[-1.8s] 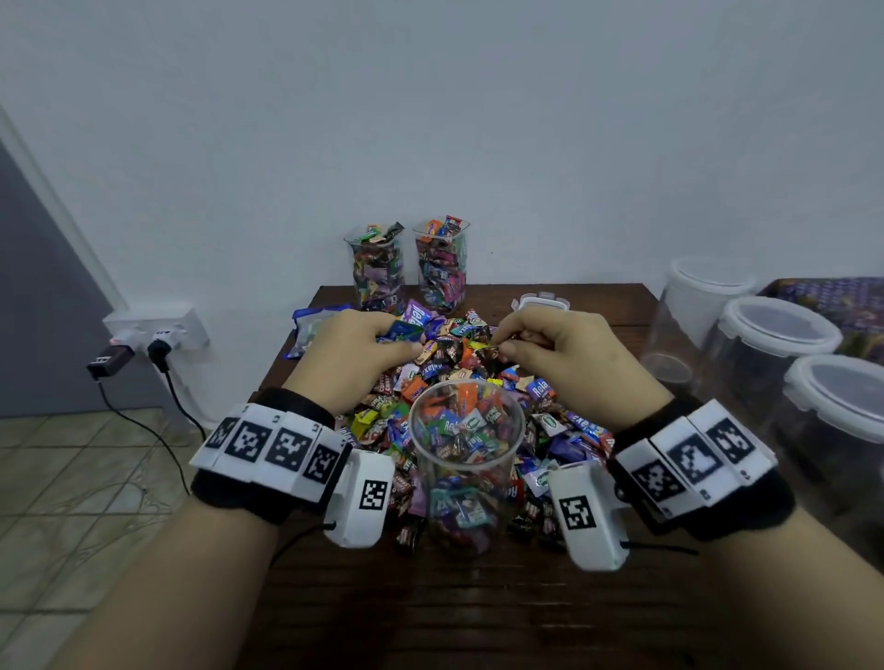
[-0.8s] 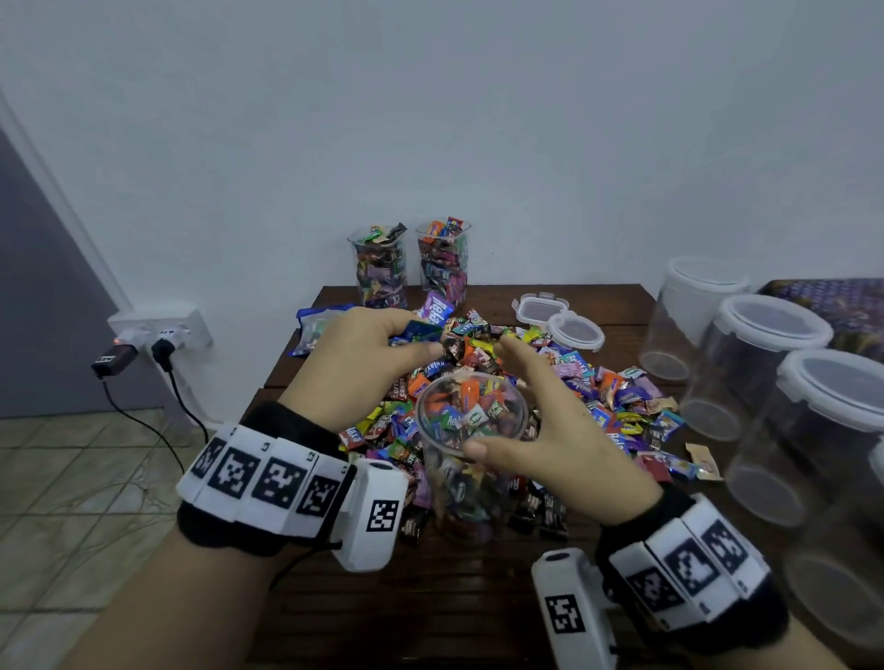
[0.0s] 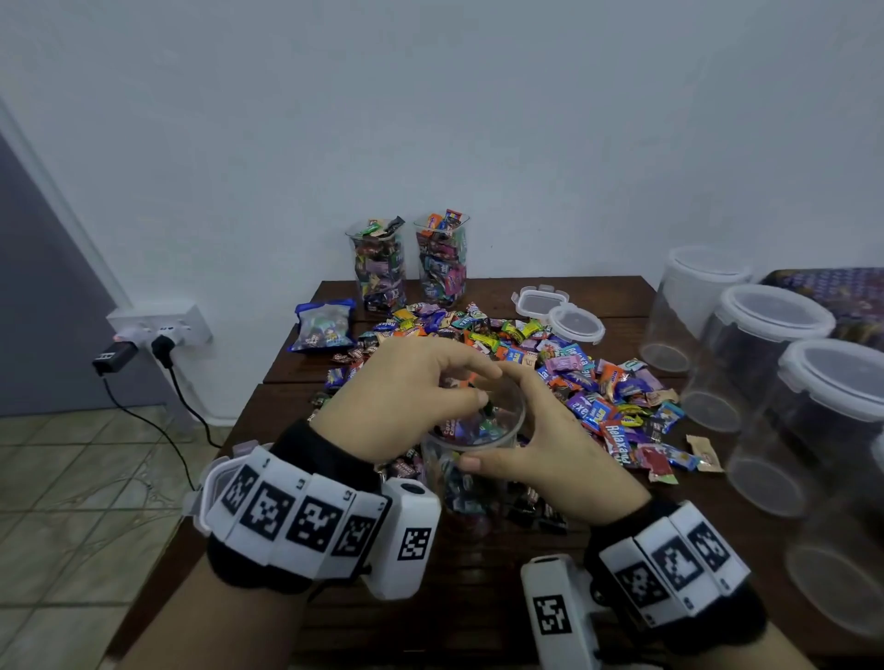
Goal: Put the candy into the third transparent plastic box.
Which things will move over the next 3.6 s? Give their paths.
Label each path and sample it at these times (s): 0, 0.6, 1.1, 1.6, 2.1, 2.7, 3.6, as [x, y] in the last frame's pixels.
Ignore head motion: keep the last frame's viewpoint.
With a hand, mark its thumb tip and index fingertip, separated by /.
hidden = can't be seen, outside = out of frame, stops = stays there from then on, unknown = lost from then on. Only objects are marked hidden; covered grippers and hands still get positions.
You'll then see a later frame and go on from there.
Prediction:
handful of candy with red and blue wrappers: hidden hidden hidden hidden hidden [394, 358] [409, 321]
left hand: [486, 394]/[510, 375] [406, 399]/[411, 348] [416, 510]/[428, 404] [410, 440]/[412, 442] [403, 413]/[395, 425] [399, 368]/[406, 375] [417, 328]/[427, 336]
right hand: [454, 458]/[476, 361] [485, 494]/[476, 388] [534, 504]/[489, 396] [505, 437]/[484, 425] [514, 411]/[523, 428] [519, 326]/[507, 331] [467, 421]/[471, 412]

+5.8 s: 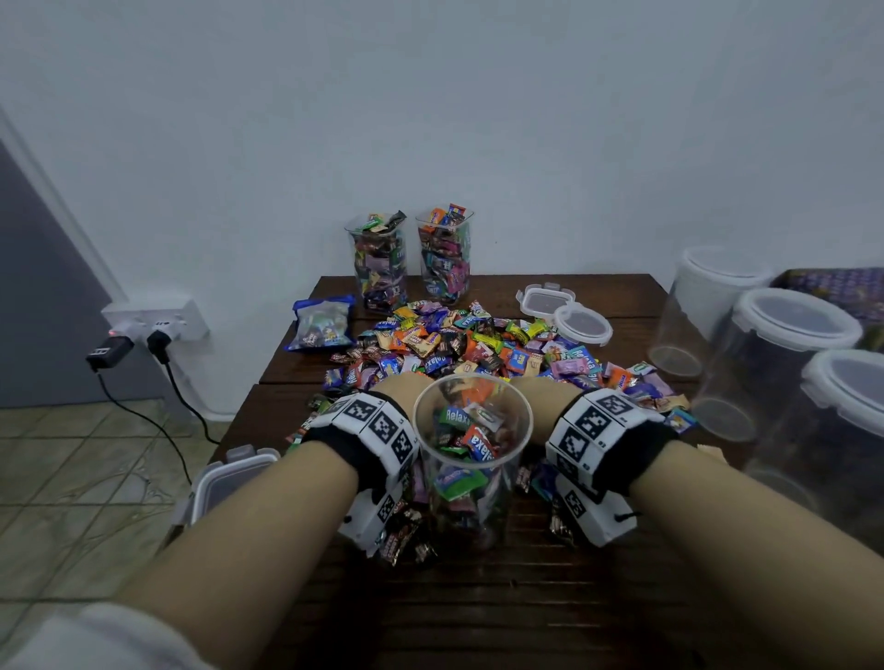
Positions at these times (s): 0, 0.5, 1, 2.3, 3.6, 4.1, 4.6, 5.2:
handful of candy with brown and orange wrappers: hidden hidden [422, 355] [466, 327] hidden hidden hidden hidden
left hand: [432, 415]/[426, 417] [414, 399]/[412, 414] [431, 352]/[431, 359] [455, 319]/[458, 328] [451, 333]/[463, 333] unknown
right hand: [504, 430]/[503, 427] [519, 404]/[521, 414] [519, 357]/[510, 357] [462, 478]/[509, 329] [468, 499]/[478, 379] unknown

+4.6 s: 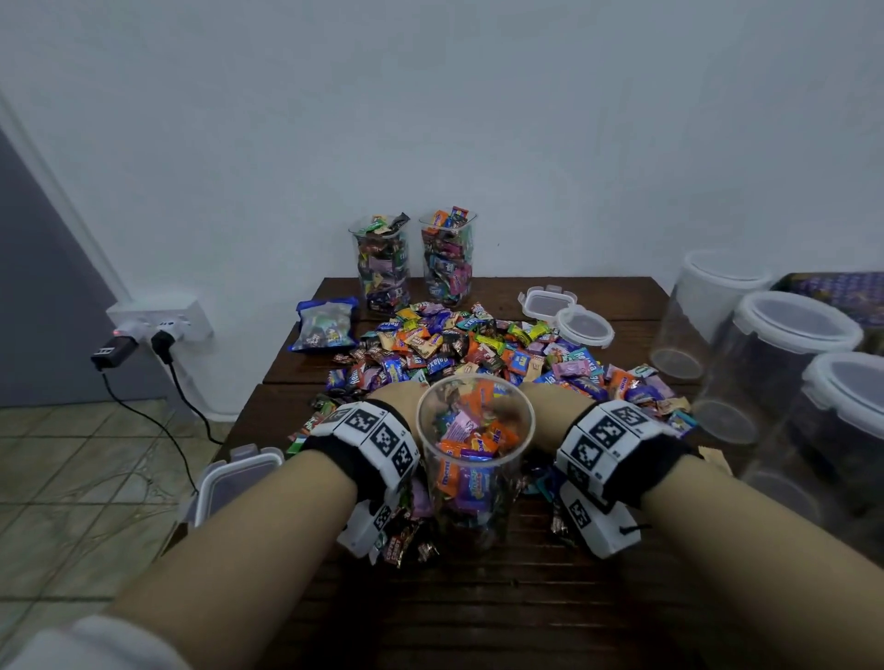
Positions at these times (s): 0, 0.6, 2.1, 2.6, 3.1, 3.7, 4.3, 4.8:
handful of candy with dark wrappers: hidden hidden [421, 335] [428, 317] [475, 356] [472, 415] hidden hidden
left hand: [436, 421]/[430, 424] [421, 401]/[409, 420] [434, 337]/[436, 338] [447, 320]/[456, 315] [507, 368]/[517, 361] [480, 335]/[498, 329] [446, 419]/[444, 387] [466, 429]/[438, 419]
right hand: [506, 444]/[486, 413] [514, 409]/[507, 407] [449, 411]/[438, 368] [477, 472]/[495, 346] [469, 479]/[479, 380] [468, 478]/[480, 380] [504, 450]/[499, 370] [498, 462]/[478, 409]

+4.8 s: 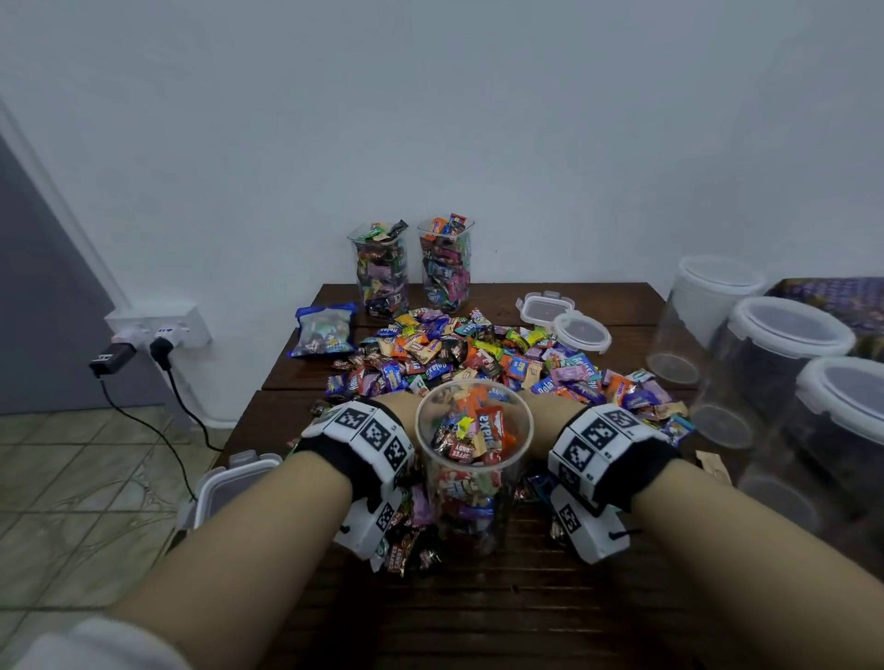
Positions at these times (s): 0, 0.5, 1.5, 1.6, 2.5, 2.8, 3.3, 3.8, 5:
handful of candy with green wrappers: hidden hidden [432, 350] [438, 341] [429, 335] [476, 393] [480, 426] [474, 443] [474, 443]
handful of candy with purple wrappers: hidden hidden [498, 340] [487, 332] [472, 424] hidden hidden hidden hidden
left hand: [465, 434]/[437, 424] [424, 416]/[413, 422] [442, 358]/[436, 349] [441, 356]/[435, 351] [441, 349]/[434, 343] [486, 395]/[487, 392] [495, 388]/[510, 369] [468, 366]/[497, 364] [403, 436]/[398, 443]
right hand: [497, 468]/[477, 415] [504, 422]/[500, 424] [501, 338]/[511, 340] [488, 332]/[495, 334] [485, 493]/[494, 355] [465, 488]/[481, 378] [467, 481]/[480, 377] [483, 489]/[481, 388] [592, 440]/[577, 433]

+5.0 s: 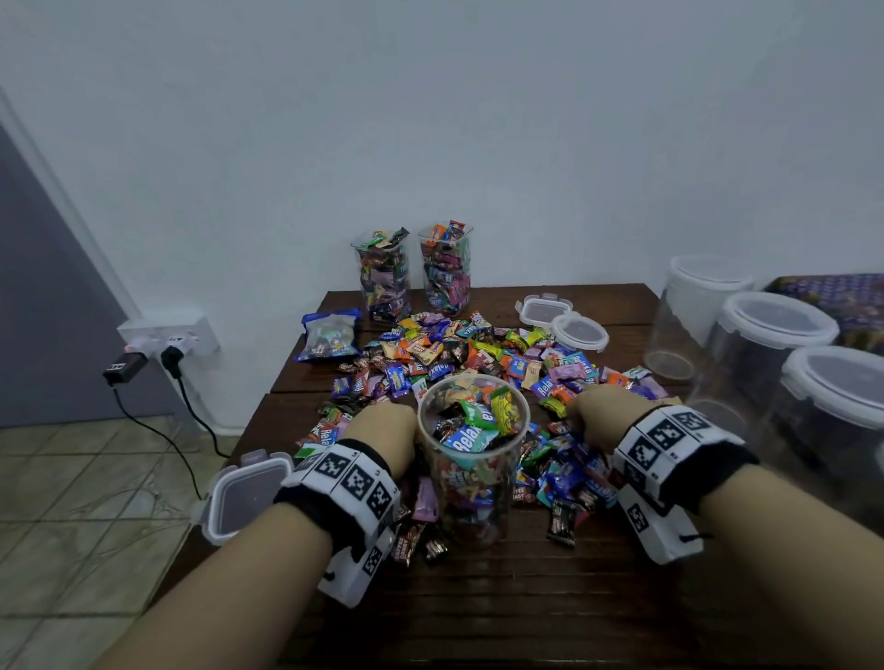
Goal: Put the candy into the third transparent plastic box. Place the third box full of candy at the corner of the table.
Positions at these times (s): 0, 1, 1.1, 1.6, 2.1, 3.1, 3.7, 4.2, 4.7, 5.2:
clear round plastic box without lid: [472, 459] [472, 459] [472, 459] [474, 458] [480, 466] [476, 451] [472, 300] [496, 258] [501, 266] [503, 263]
small bunch of wrapped candy: hidden [497, 379] [481, 393] [477, 412] hidden hidden hidden hidden hidden hidden
small bunch of candy with red wrappers: hidden [429, 347] [432, 345] [459, 369] [505, 404] hidden hidden hidden hidden hidden
left hand: [407, 432]/[403, 440] [446, 349]/[456, 326] [448, 346]/[460, 322] [479, 371]/[495, 348] [509, 396]/[519, 392] [506, 471]/[464, 379] [497, 283]/[450, 241] [518, 234]/[465, 214] [527, 247]/[475, 235] [522, 249]/[474, 228]
right hand: [590, 433]/[576, 428] [477, 390]/[455, 388] [479, 393]/[453, 388] [478, 461]/[495, 358] [515, 420]/[494, 379] [512, 448]/[534, 405] [511, 447]/[537, 406] [513, 443]/[536, 404] stops

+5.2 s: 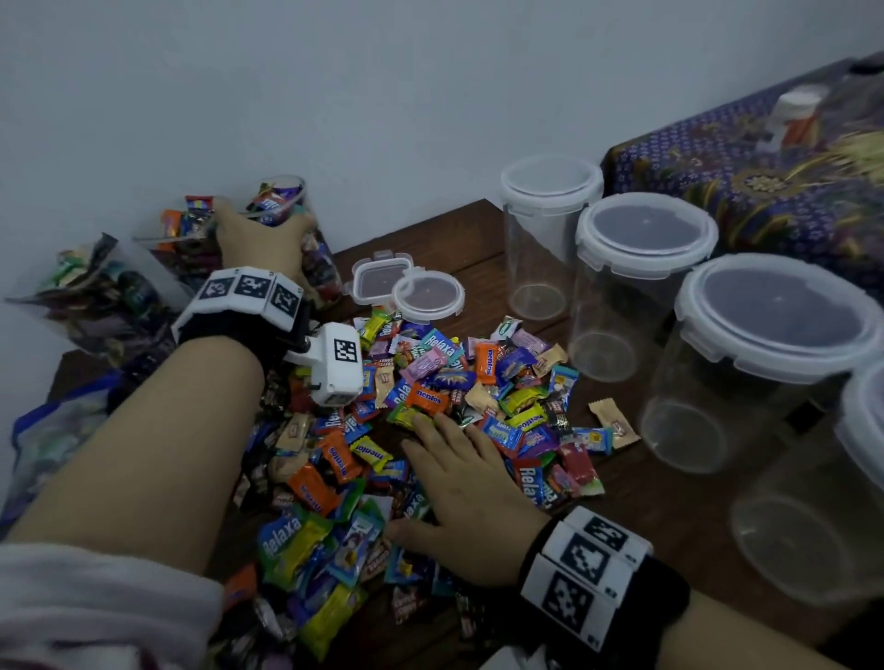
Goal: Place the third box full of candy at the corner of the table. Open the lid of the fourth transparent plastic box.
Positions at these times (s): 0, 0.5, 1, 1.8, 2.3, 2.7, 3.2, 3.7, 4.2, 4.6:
clear round plastic box with clip lid: [544, 238] [544, 238] [544, 237] [432, 211] [276, 500] outside outside [305, 651] stops
left hand: [309, 211]/[229, 198] [442, 202]/[387, 151] [563, 215]/[506, 161] [458, 186]/[372, 131] [229, 588]/[178, 381] outside/[183, 581] outside/[152, 542] outside outside outside
right hand: [380, 518]/[396, 427] [381, 518]/[396, 425] [381, 519]/[396, 422] [383, 527]/[394, 429] [382, 524]/[390, 430] [389, 519]/[395, 428] [372, 490]/[377, 442] [212, 540]/[283, 553] [236, 530]/[288, 521] [249, 523]/[280, 523]

